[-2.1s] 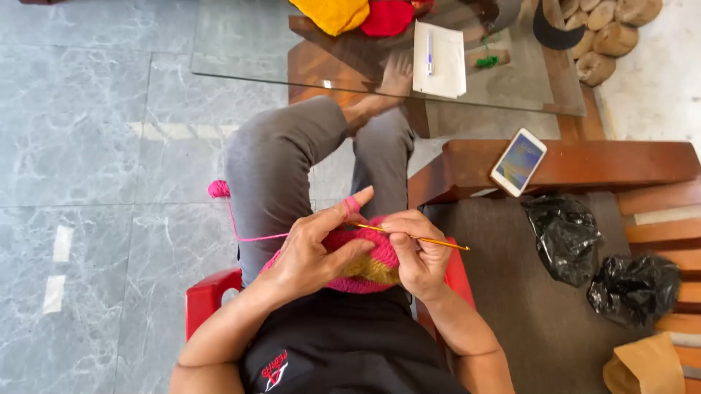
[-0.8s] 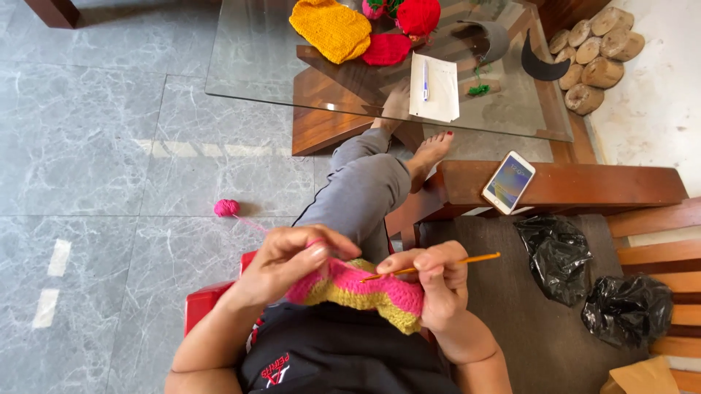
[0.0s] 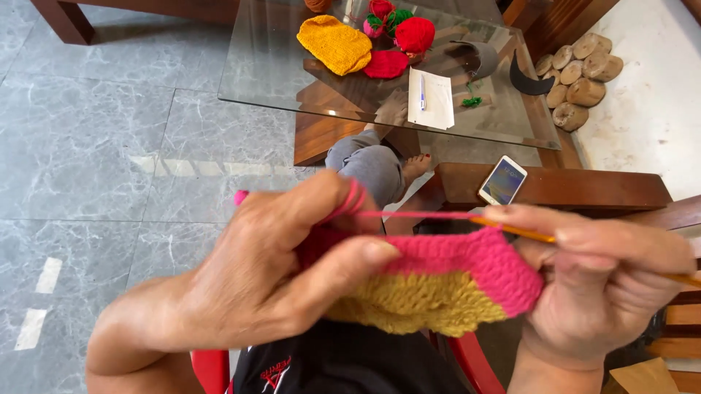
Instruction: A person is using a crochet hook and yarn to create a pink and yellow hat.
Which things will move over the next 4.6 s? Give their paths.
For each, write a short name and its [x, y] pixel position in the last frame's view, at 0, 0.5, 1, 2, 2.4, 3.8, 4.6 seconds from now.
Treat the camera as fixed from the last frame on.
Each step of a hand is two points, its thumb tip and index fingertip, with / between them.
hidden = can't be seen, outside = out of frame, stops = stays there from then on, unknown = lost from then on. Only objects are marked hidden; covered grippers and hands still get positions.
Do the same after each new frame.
orange-gold crochet hook: [592, 250] [428, 170] [423, 209] [422, 209] [419, 228] [414, 210] [422, 227]
pink and yellow crocheted hat: [416, 280] [342, 235] [349, 235] [342, 253] stops
left hand: [383, 246]/[356, 237] [357, 185]/[342, 165] [376, 217]/[377, 169] [368, 233]/[370, 185] [366, 228]/[368, 190] [366, 220]/[362, 191] [366, 234]/[344, 155]
right hand: [587, 251]/[563, 236] [419, 161]/[410, 162] [409, 205]/[400, 201] [426, 206]/[413, 207] [401, 227]/[393, 222] [418, 206]/[403, 212] [421, 225]/[408, 226]

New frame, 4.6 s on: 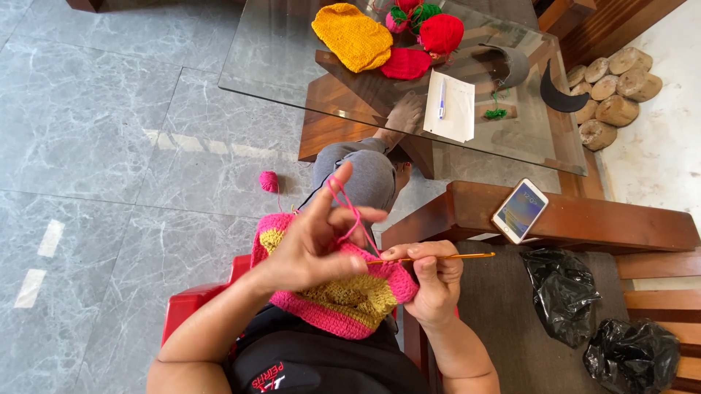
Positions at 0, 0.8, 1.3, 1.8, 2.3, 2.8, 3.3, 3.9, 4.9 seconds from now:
orange-gold crochet hook: [430, 258] [443, 231] [442, 239] [428, 238] [436, 248] [435, 262] [421, 260] [378, 256] [406, 279]
pink and yellow crocheted hat: [337, 281] [341, 265] [339, 268] [333, 269] [340, 281] [346, 292] [335, 284] [327, 286] [326, 288]
small pink yarn ball: [268, 182] [260, 180] [253, 191] [244, 203] stops
left hand: [364, 265]/[348, 167] [178, 158]/[197, 146] unknown
right hand: [430, 257]/[414, 254] [448, 227]/[433, 229] [443, 237]/[433, 238] [430, 235]/[416, 236] [437, 246]/[421, 247] [432, 260]/[414, 263] [421, 256]/[405, 252] [386, 272]/[377, 271] [393, 272]/[393, 266]

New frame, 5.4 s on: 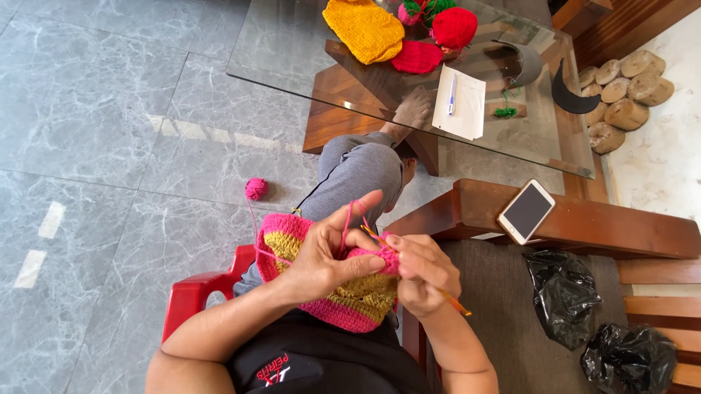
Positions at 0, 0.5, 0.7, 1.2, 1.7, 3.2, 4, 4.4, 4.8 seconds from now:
orange-gold crochet hook: [416, 270] [443, 289] [442, 293] [442, 267] [440, 262] [421, 256] [446, 250] [401, 267] [450, 268]
left hand: [384, 268]/[376, 195] [371, 257]/[385, 217] [372, 263]/[389, 215] [360, 264]/[385, 239] [362, 260]/[382, 233] [394, 264]/[365, 181] [371, 254]/[370, 189] [381, 260]/[377, 194] [375, 253]/[373, 202]
right hand: [404, 270]/[398, 260] [430, 285]/[427, 272] [428, 288]/[426, 277] [437, 266]/[429, 260] [437, 262]/[427, 257] [409, 246]/[408, 242] [447, 250]/[434, 247] [388, 269]/[390, 261] [449, 272]/[429, 263]

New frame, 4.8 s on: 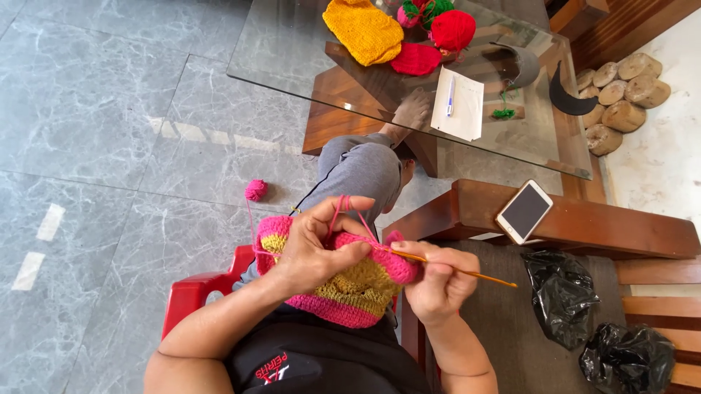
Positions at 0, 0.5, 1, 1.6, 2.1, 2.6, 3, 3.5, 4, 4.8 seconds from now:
orange-gold crochet hook: [447, 267] [394, 261] [447, 273] [444, 240] [415, 277] [416, 270] [401, 264] [451, 278] [444, 270] [443, 244]
left hand: [373, 252]/[371, 202] [383, 258]/[367, 188] [369, 249]/[375, 214] [341, 218]/[337, 237] [385, 265]/[350, 185] [380, 267]/[366, 182] [382, 264]/[374, 191] [363, 255]/[377, 212] [363, 264]/[382, 220] [325, 214]/[353, 218]
right hand: [446, 270]/[426, 262] [380, 253]/[380, 252] [438, 273]/[434, 260] [450, 237]/[434, 238] [399, 268]/[397, 263] [403, 268]/[397, 259] [391, 267]/[389, 256] [443, 278]/[419, 263] [440, 272]/[428, 264] [446, 238]/[432, 239]

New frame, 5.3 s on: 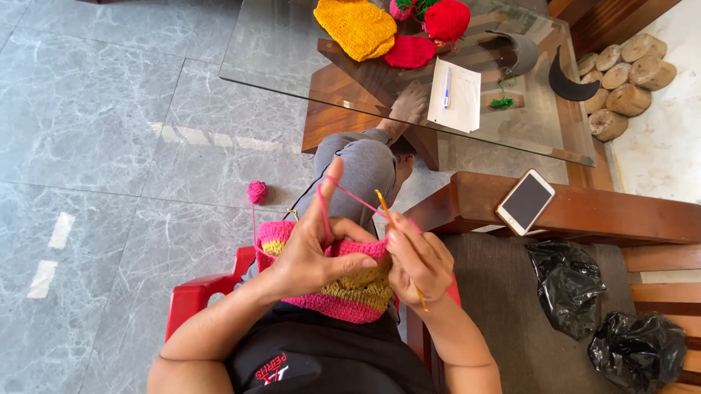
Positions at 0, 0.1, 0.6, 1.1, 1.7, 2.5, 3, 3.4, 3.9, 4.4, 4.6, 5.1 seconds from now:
orange-gold crochet hook: [402, 251] [407, 254] [426, 236] [385, 285] [441, 268] [422, 275] [412, 258] [432, 251] [417, 264] [395, 261] [422, 268] [413, 285]
left hand: [375, 268]/[335, 166] [375, 269]/[347, 169] [363, 264]/[353, 172] [363, 239]/[339, 171] [364, 256]/[362, 191] [363, 253]/[353, 181] [373, 265]/[369, 198] [348, 214]/[316, 138] [377, 270]/[319, 164] [370, 257]/[332, 167] [360, 252]/[332, 159] [364, 261]/[348, 173]
right hand: [392, 245]/[386, 235] [399, 254]/[396, 248] [433, 235]/[417, 236] [378, 265]/[377, 265] [436, 272]/[398, 264] [409, 267]/[394, 261] [406, 256]/[393, 248] [432, 248]/[418, 247] [410, 267]/[406, 255] [399, 266]/[383, 260] [411, 264]/[406, 253] [403, 275]/[399, 272]

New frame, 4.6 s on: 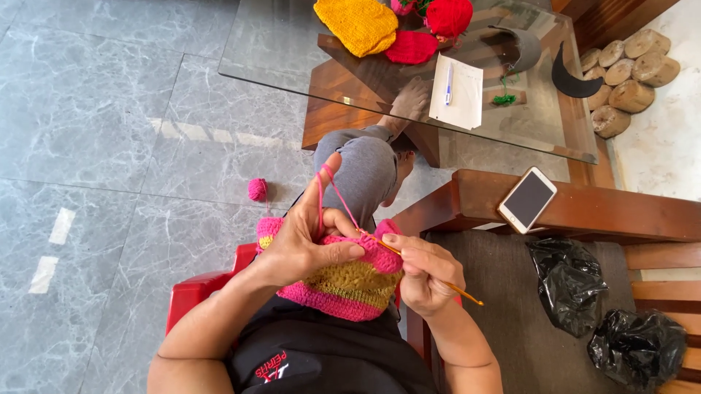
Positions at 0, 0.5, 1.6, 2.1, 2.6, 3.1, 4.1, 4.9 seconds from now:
orange-gold crochet hook: [423, 268] [414, 285] [436, 269] [413, 265] [415, 244] [420, 280] [435, 266] [425, 248]
left hand: [361, 252]/[333, 158] [365, 261]/[349, 172] [355, 267]/[370, 198] [364, 257]/[347, 174] [366, 263]/[363, 179] [363, 252]/[359, 185] [369, 255]/[368, 196] [338, 280]/[346, 167]
right hand: [412, 264]/[407, 253] [404, 275]/[400, 272] [436, 273]/[423, 267] [393, 258]/[390, 251] [419, 243]/[408, 242] [401, 267]/[373, 240] [432, 267]/[404, 262] [432, 247]/[416, 245]

